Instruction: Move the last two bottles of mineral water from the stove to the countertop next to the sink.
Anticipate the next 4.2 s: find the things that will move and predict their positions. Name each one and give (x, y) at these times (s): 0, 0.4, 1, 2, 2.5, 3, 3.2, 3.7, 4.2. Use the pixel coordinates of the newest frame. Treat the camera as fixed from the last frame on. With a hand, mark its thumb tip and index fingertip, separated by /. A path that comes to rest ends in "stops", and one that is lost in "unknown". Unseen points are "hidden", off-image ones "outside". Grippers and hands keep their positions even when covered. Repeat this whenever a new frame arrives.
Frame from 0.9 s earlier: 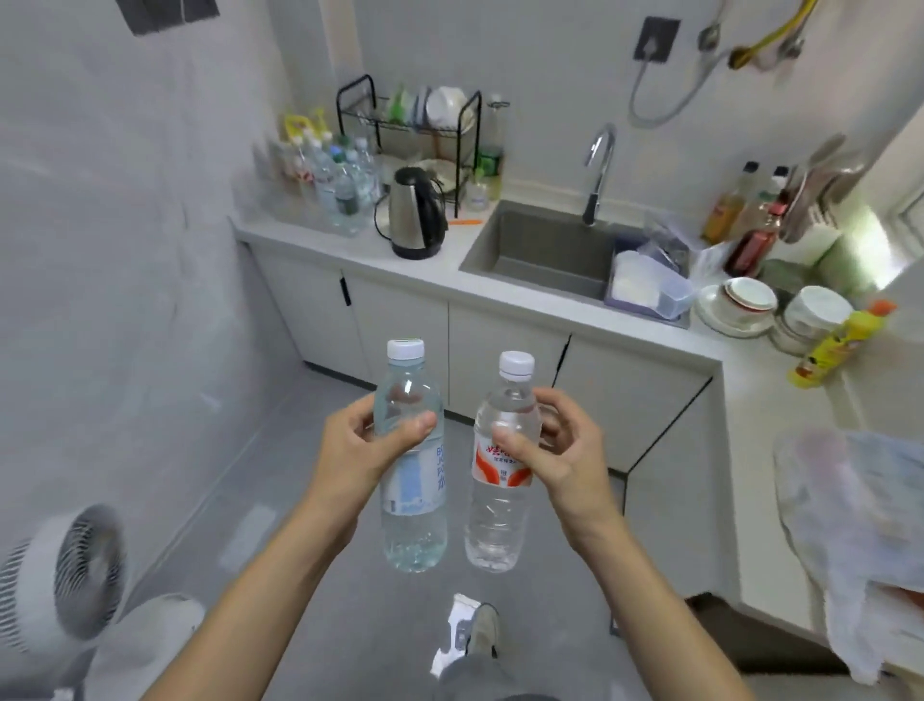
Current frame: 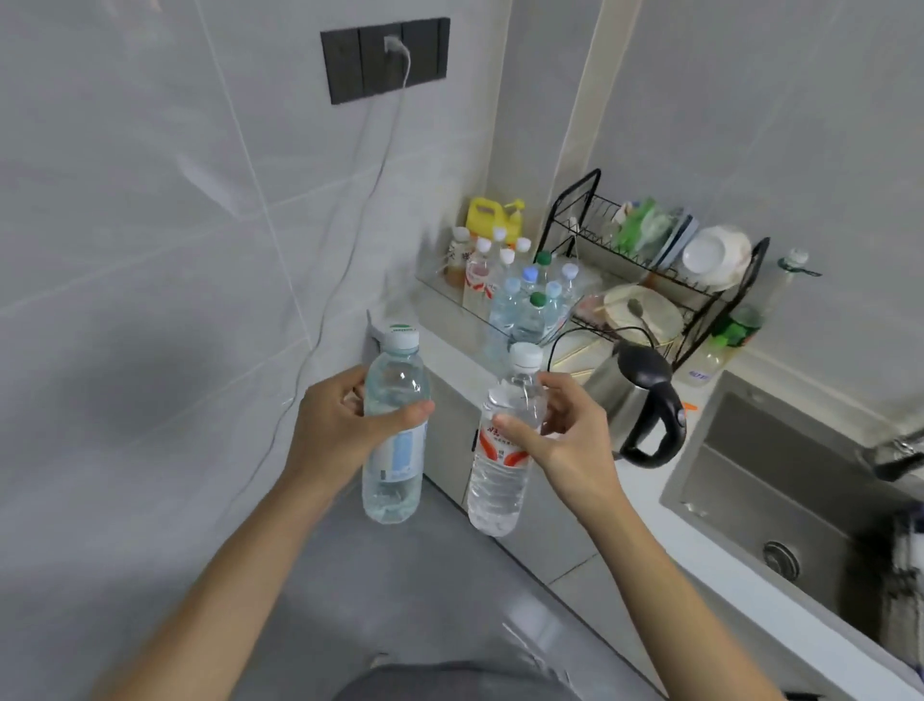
blue-label water bottle: (396, 429) (438, 244) (450, 209) (456, 275) (451, 273) (457, 276) stops
red-label water bottle: (507, 444) (505, 266) (487, 229) (477, 282) stops
left hand: (425, 407)/(406, 390) (460, 228)/(435, 231) (468, 206)/(444, 202) (466, 279)/(455, 271) (461, 267)/(457, 256) (453, 275)/(469, 265) stops
right hand: (494, 423)/(521, 383) (497, 251)/(516, 234) (476, 220)/(499, 206) (484, 271)/(489, 264) stops

